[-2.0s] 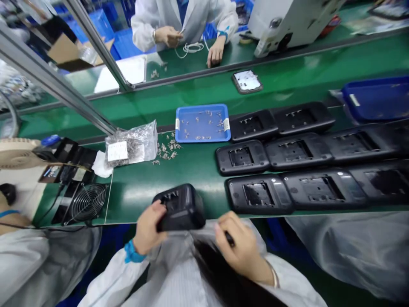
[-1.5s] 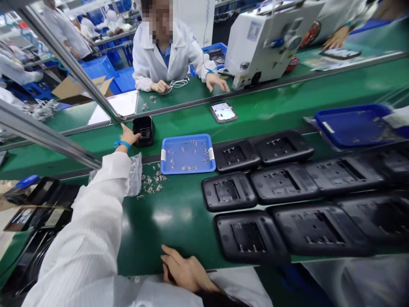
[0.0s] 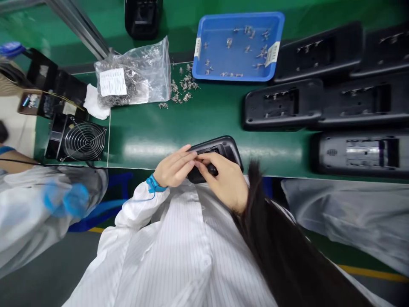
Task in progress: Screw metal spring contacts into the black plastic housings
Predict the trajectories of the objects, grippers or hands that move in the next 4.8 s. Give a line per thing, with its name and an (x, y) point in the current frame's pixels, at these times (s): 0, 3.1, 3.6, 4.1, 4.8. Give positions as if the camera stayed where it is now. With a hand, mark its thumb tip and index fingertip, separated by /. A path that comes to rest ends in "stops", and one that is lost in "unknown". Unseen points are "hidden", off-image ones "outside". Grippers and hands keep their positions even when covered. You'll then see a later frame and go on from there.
black plastic housing: (214, 159) (217, 157) (215, 158) (211, 159) outside
black-handled screwdriver: (212, 170) hidden hidden (280, 159) hidden
left hand: (192, 166)/(198, 167) (221, 151)/(230, 128) (221, 152)/(228, 129) (216, 189)/(222, 160) outside

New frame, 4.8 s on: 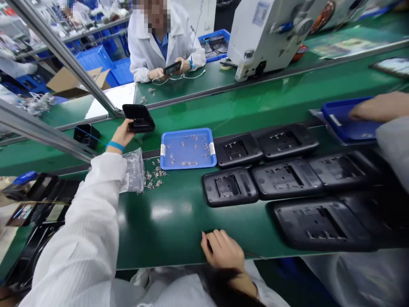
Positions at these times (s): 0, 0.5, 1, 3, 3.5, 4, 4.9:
black plastic housing: (139, 118) (108, 133) stops
black plastic housing: (313, 224) (313, 224) (313, 224) hidden (199, 232) (201, 225) (205, 229)
left hand: (135, 113)/(137, 120) (170, 143)/(167, 145) (174, 192)/(173, 186) unknown

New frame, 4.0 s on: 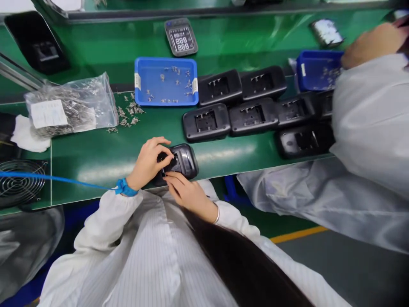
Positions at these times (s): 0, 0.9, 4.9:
black plastic housing: (176, 165) (179, 165) (186, 163)
left hand: (171, 156)/(170, 157) (176, 153)/(177, 154) (196, 170)/(198, 148)

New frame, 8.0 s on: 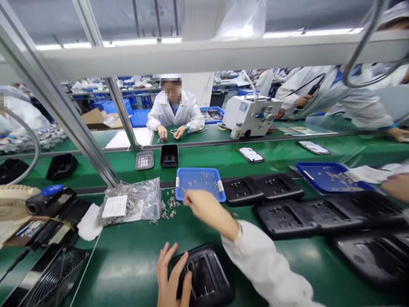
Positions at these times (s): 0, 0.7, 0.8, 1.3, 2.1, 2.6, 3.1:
black plastic housing: (203, 275) (207, 272) (206, 270) (212, 272) (215, 268) stops
left hand: (182, 271)/(185, 252) (210, 296)/(212, 300) (206, 295)/(200, 298) (205, 269)/(203, 270) (210, 255)/(211, 254) (211, 257)/(208, 256) (217, 261)/(215, 234)
right hand: (191, 200)/(187, 203) (209, 285)/(206, 289) (212, 285)/(205, 282) outside/(202, 290) outside/(203, 288) outside/(202, 290) (234, 295)/(231, 296)

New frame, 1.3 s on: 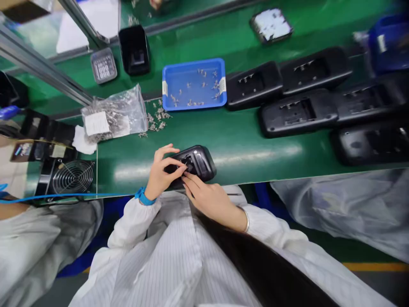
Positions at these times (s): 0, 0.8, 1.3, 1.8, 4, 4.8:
black plastic housing: (190, 165) (194, 166) (194, 167) (199, 165) (208, 162) (130, 58)
black-handled screwdriver: hidden hidden hidden (220, 179) hidden (230, 159)
left hand: (184, 164)/(183, 165) (190, 154)/(191, 154) (191, 156)/(189, 156) (197, 158)/(198, 138) (190, 157)/(191, 139) (124, 13)/(129, 40)
right hand: (186, 186)/(183, 176) (189, 185)/(183, 175) (189, 184)/(183, 176) (202, 177)/(200, 177) unknown

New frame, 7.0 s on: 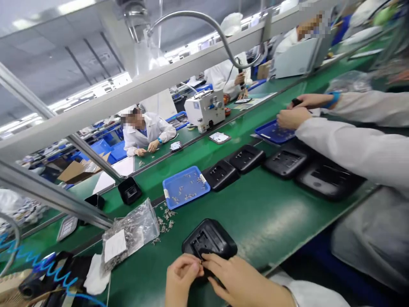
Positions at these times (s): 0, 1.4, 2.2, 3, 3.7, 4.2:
black plastic housing: (208, 245) (215, 252) (226, 243) (236, 244) (236, 247) (227, 246)
black-handled screwdriver: hidden (244, 268) (224, 222) (203, 213) (229, 238) (256, 263)
left hand: (197, 262)/(197, 269) (202, 234)/(204, 236) (217, 236)/(211, 216) stops
right hand: (211, 277)/(200, 267) (214, 287)/(203, 270) (228, 200)/(237, 222) (195, 186)/(192, 195) unknown

